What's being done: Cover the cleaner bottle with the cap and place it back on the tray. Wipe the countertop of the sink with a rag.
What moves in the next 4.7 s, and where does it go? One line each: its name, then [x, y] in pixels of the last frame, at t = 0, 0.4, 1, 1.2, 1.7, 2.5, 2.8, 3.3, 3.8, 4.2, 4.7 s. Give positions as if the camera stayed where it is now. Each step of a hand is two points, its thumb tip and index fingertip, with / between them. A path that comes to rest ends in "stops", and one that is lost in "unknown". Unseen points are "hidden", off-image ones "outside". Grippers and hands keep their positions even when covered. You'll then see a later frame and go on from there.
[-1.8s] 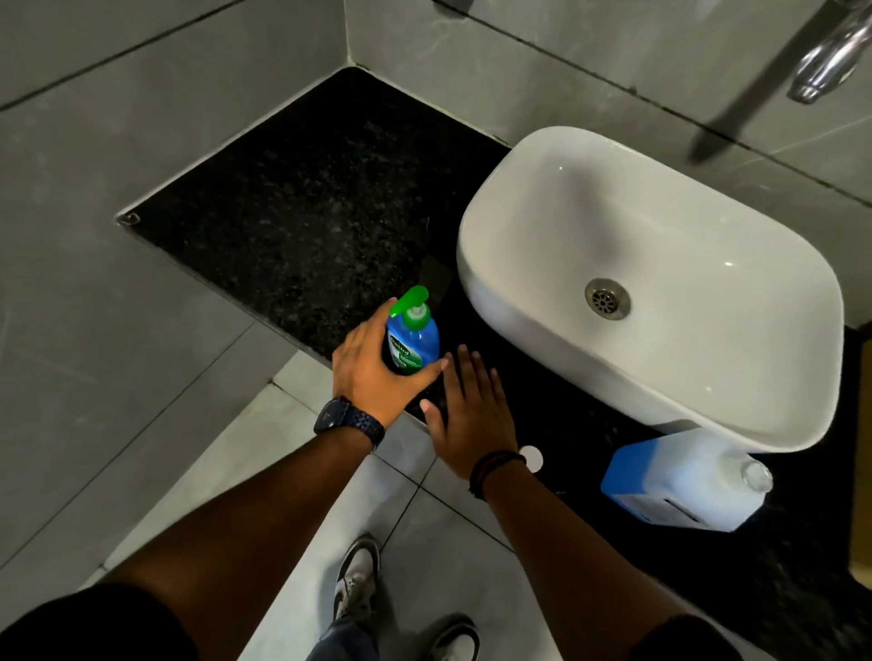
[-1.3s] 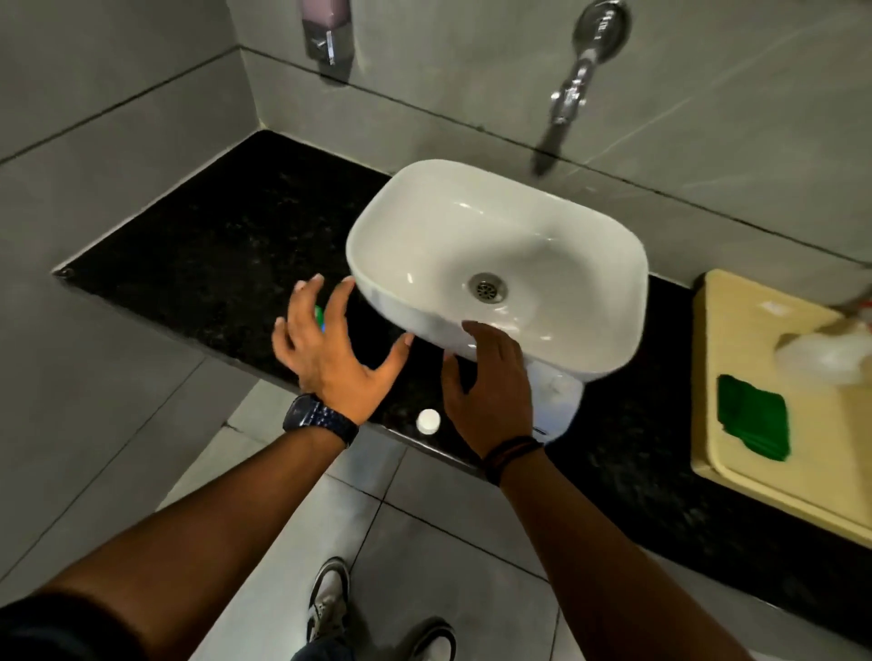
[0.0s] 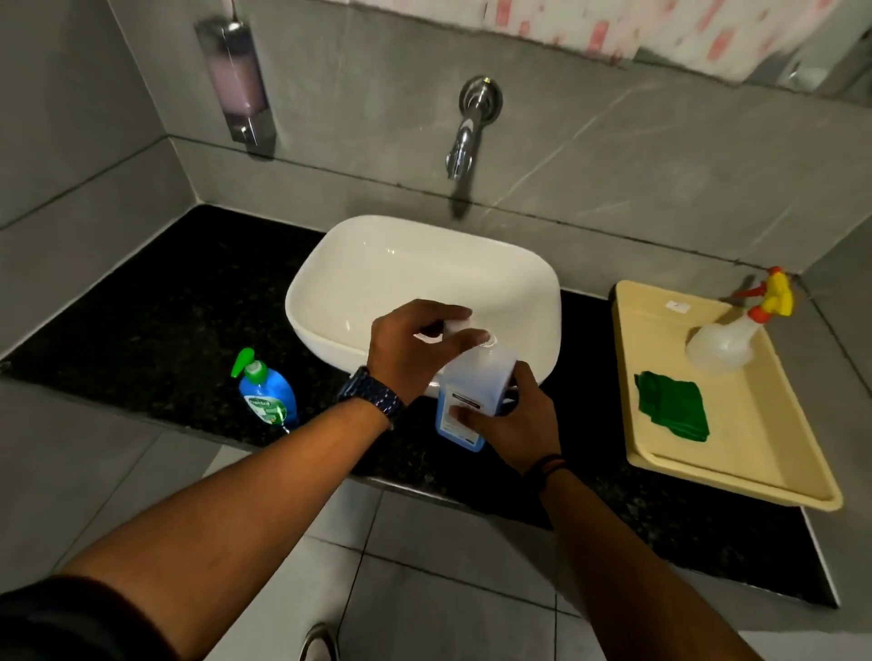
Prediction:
translucent bottle of blue cleaner: [473, 393] [490, 369] [505, 341] [525, 335] [523, 325] [574, 243] [613, 239] [704, 288] [674, 304] stops
small white bottle cap: [458, 327] [504, 303] [524, 262] [556, 262] [554, 238] [627, 142] [684, 157] [745, 247] [699, 277] stops
green rag: [673, 405] [673, 405] [673, 405] [673, 405] [673, 405] [673, 405] [673, 405] [673, 405] [673, 405] [673, 405] [668, 382]
left hand: [485, 334]/[468, 314] [520, 323]/[516, 289] [555, 295]/[534, 229] [538, 259]/[534, 247] [580, 261]/[535, 232] [554, 306]/[538, 232] [596, 284]/[573, 237] [656, 323]/[640, 277] [638, 350]/[635, 313] [635, 353]/[634, 315] [644, 372]/[634, 358]
right hand: [450, 409]/[489, 369] [465, 384]/[506, 344] [483, 361]/[523, 310] [500, 348]/[545, 301] [501, 337]/[541, 287] [559, 257]/[577, 218] [592, 226]/[631, 209] [688, 281]/[737, 269] [660, 298]/[697, 292] [659, 352]/[673, 345] [643, 388]/[649, 381]

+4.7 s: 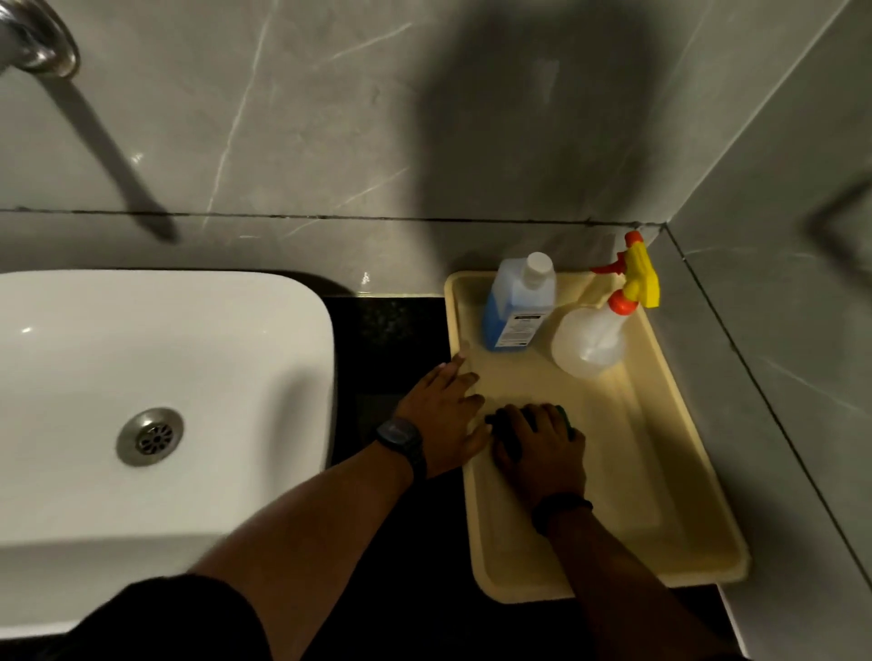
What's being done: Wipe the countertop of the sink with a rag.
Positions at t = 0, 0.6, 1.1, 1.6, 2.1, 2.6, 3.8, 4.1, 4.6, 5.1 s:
green rag: [525, 425] [401, 575] [339, 638] [216, 656] outside [280, 634] [180, 650] outside [262, 648] outside
left hand: [488, 425]/[480, 394] outside/[346, 613] outside/[1, 649] outside outside outside outside outside outside outside
right hand: [496, 439]/[507, 418] [387, 572]/[412, 531] [303, 642]/[349, 583] outside/[188, 595] outside [254, 634]/[293, 586] [127, 658]/[160, 599] outside [212, 624]/[250, 577] outside

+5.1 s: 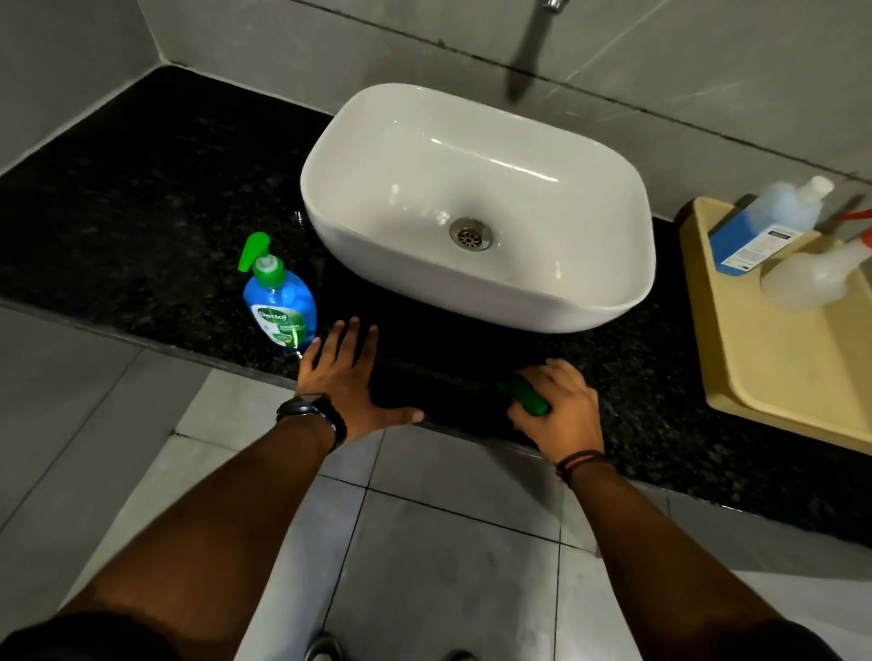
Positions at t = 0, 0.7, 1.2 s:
green rag: [527, 395] [817, 312] [735, 323]
left hand: [421, 409]/[373, 319] [777, 340]/[760, 314] [755, 321]/[751, 279]
right hand: [516, 406]/[521, 378] [801, 310]/[803, 290] [724, 319]/[735, 292]

